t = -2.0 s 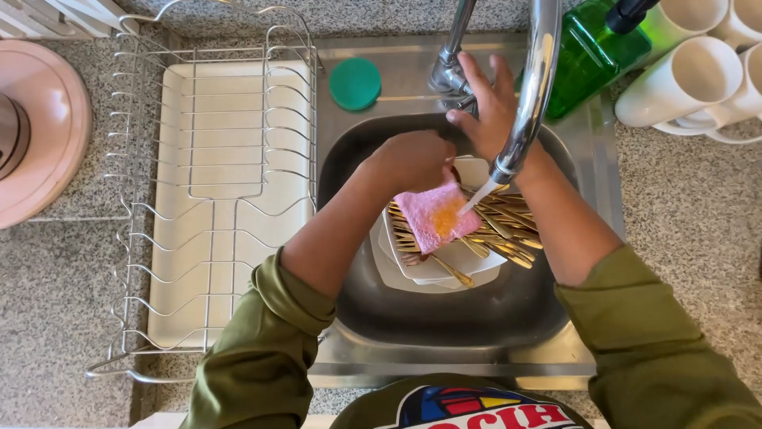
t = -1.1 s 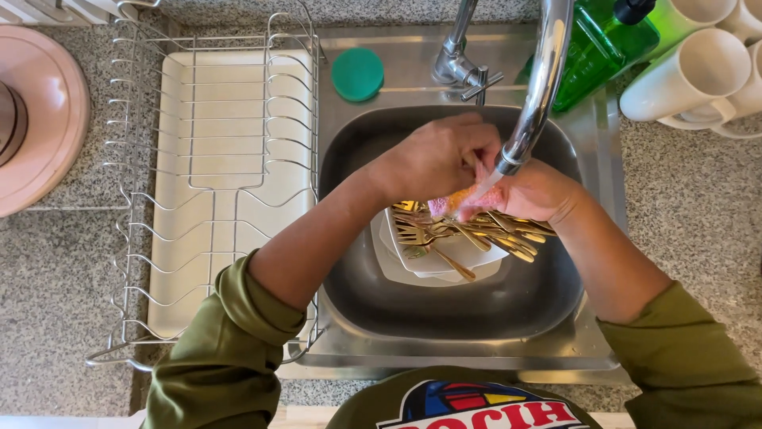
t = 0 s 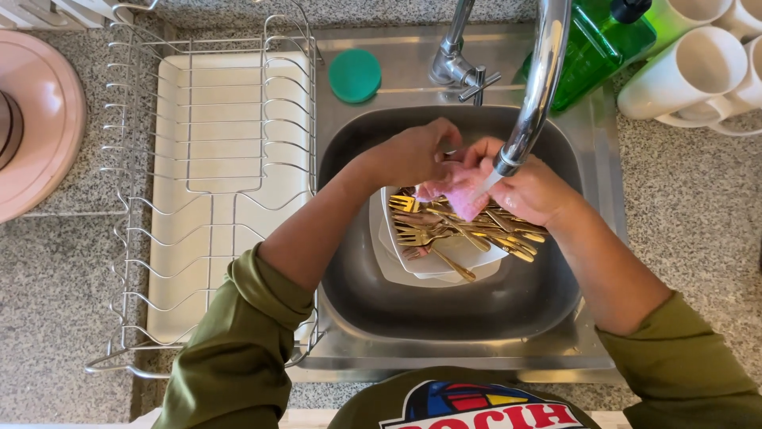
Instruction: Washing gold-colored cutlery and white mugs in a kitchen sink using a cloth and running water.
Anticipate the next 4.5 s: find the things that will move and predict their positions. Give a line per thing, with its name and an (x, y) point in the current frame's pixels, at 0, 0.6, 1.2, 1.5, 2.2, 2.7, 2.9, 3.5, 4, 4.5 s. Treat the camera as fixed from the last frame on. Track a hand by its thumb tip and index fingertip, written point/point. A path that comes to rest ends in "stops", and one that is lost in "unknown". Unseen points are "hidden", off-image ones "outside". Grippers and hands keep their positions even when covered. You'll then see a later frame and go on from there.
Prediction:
pink dishcloth: (462, 191) (466, 200) (465, 198) (459, 183) (460, 179) (451, 174) (453, 181) (463, 174) (462, 193) (465, 193)
left hand: (455, 174)/(459, 143) (455, 91)/(457, 73) (486, 106)/(497, 60) (480, 93)/(502, 59) (469, 99)/(498, 55) (476, 103)/(491, 71) (465, 100)/(497, 57) (480, 76)/(492, 70) (467, 74)/(474, 69) (466, 72)/(474, 67)
right hand: (470, 167)/(463, 159) (446, 178)/(453, 194) (441, 180)/(445, 182) (455, 197)/(445, 162) (471, 191)/(444, 173) (459, 172)/(442, 162) (470, 185)/(448, 174) (477, 183)/(458, 157) (466, 209)/(464, 176) (439, 165)/(449, 183)

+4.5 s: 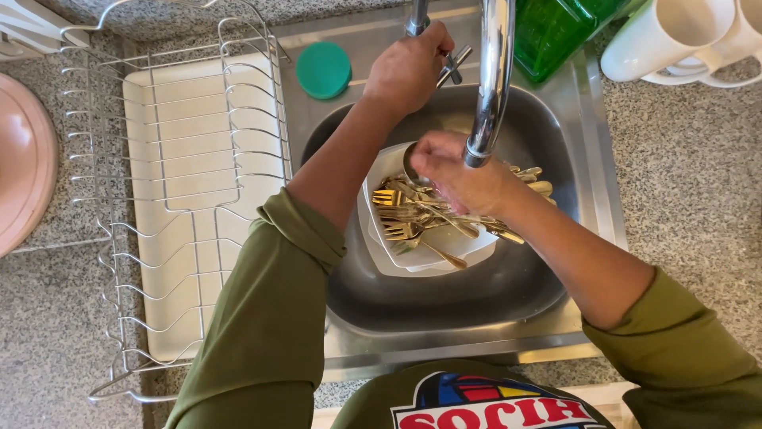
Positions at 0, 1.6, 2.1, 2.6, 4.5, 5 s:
pink dishcloth: (443, 185) (521, 101) (551, 37) (553, 39) (568, 44) (586, 110)
chrome cross tap handle: (452, 67) hidden hidden hidden hidden (468, 65)
left hand: (436, 55)/(444, 49) (471, 25)/(478, 13) unknown
right hand: (413, 159)/(425, 176) (551, 78)/(533, 61) (601, 5)/outside (607, 4)/outside (614, 5)/outside (599, 83)/(610, 69)

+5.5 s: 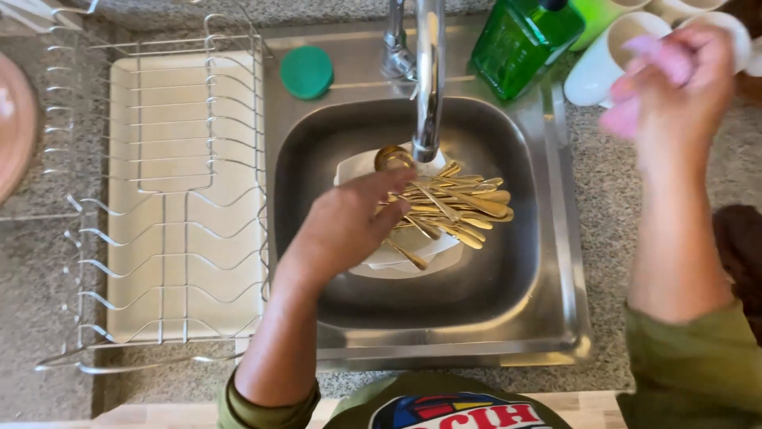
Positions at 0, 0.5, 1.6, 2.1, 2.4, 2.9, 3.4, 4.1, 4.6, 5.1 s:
pink dishcloth: (645, 81) (389, 239) (360, 214) (362, 212) (365, 215) (373, 228) stops
white mug: (610, 62) (610, 62) (505, 246) (503, 248) (504, 261) (504, 261) (494, 268) (485, 279) stops
white mug: (726, 33) (726, 33) (726, 33) (726, 33) (726, 33) (629, 139) (539, 183) (514, 201) (507, 211) (507, 211)
white mug: (604, 14) (604, 14) (604, 14) (604, 14) (604, 14) (604, 14) (604, 14) (604, 14) (604, 14) (616, 71)
left hand: (402, 201)/(410, 171) (388, 207)/(393, 184) (408, 255)/(415, 248) (422, 247)/(429, 240) (446, 245)/(456, 239) (462, 315)/(481, 280) (467, 301)/(470, 287) (460, 304)/(464, 289) (458, 302)/(467, 284) (426, 294)/(439, 275)
right hand: (631, 71)/(649, 53) (595, 105)/(640, 62) (493, 271)/(501, 266) (499, 258)/(507, 247) (658, 107)/(710, 58) (614, 161)/(640, 169) (513, 214)/(530, 212) (501, 237)/(500, 224) (591, 141)/(588, 122) unknown

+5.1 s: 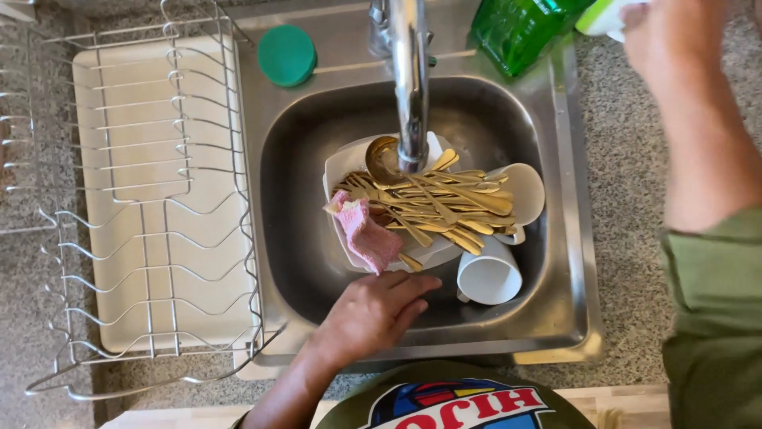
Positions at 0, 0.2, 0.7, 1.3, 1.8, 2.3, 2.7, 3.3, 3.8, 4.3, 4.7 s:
pink dishcloth: (366, 232) (366, 232) (366, 232) (366, 232) (366, 232) (366, 232) (366, 232) (366, 232) (366, 232) (366, 232) (349, 263)
white mug: (640, 43) (643, 54) (436, 296) (420, 298) stops
white mug: outside outside outside outside outside (487, 165) (398, 174) (417, 190) (400, 205) (346, 196) (323, 197)
chrome cross tap handle: (429, 57) (429, 57) (429, 57) (429, 57) (429, 57) (429, 57) (429, 57) (406, 62) (408, 56) (415, 56) (404, 59)
left hand: (424, 302)/(437, 281) (406, 310)/(419, 291) (394, 315)/(402, 275) (414, 339)/(406, 261) (389, 326)/(391, 299) (461, 270)/(428, 177) (399, 218)/(376, 137) (411, 222)/(401, 150) (395, 228)/(381, 159) (327, 206)/(306, 150) (279, 208)/(261, 156)

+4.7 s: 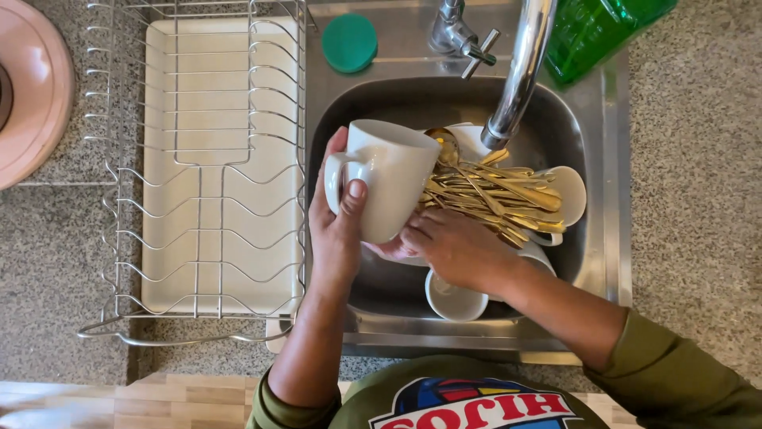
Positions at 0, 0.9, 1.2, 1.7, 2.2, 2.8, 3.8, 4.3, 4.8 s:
pink dishcloth: (393, 248) (417, 191) (434, 153) (443, 151) (459, 147) (486, 209) (511, 269) hidden hidden
white mug: (389, 176) (373, 176) (379, 177) (379, 186) (408, 203) (429, 209) (450, 200) (457, 201) (486, 194)
left hand: (353, 180)/(332, 133) (340, 179)/(320, 138) (347, 179)/(327, 139) (355, 190)/(334, 149) (362, 179)/(374, 158) (395, 195)/(429, 178) (408, 124)/(425, 132) (439, 148)/(443, 141) (559, 155)/(502, 129)
right hand: (421, 245)/(401, 234) (435, 187)/(427, 194) (454, 176)/(453, 168) (448, 178)/(444, 173) (477, 128)/(475, 159) (456, 176)/(449, 154) (456, 248)/(441, 215) (447, 251)/(440, 232) (476, 192)/(457, 168)

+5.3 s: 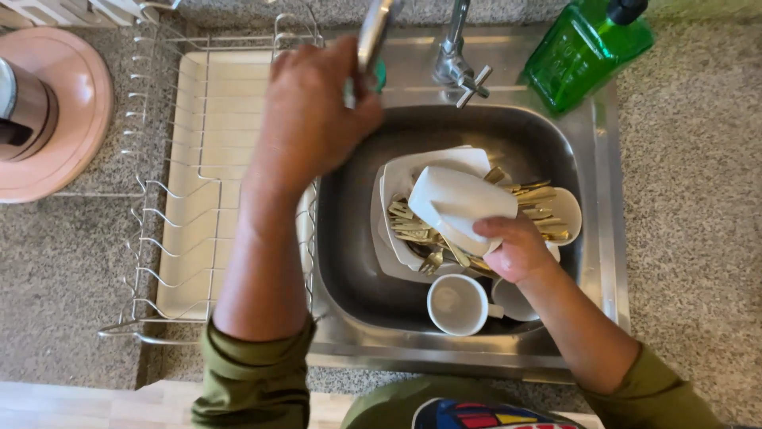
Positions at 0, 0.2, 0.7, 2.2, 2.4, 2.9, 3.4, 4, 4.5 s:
pink dishcloth: hidden hidden hidden (421, 249) (452, 176) (445, 175) (506, 142) hidden hidden
white mug: (462, 209) (452, 205) (448, 219) (439, 177) (462, 212) (459, 166) (472, 207) (488, 202) (482, 187)
curved chrome faucet spout: (371, 36) (319, 22) (343, 46) stops
left hand: (365, 97)/(360, 86) (323, 68)/(308, 48) (429, 157)/(431, 158) (416, 199)/(418, 186) (423, 192)/(432, 185) (425, 192)/(430, 191) (449, 180)/(452, 184) (517, 159)/(519, 150) (501, 142)/(518, 128)
right hand: (477, 227)/(465, 201) (466, 229)/(452, 194) (430, 252)/(430, 222) (393, 241)/(411, 235) (429, 169)/(451, 175) (427, 216)/(418, 192) (503, 141)/(493, 154) (447, 238)/(449, 218) (468, 220)/(455, 191)

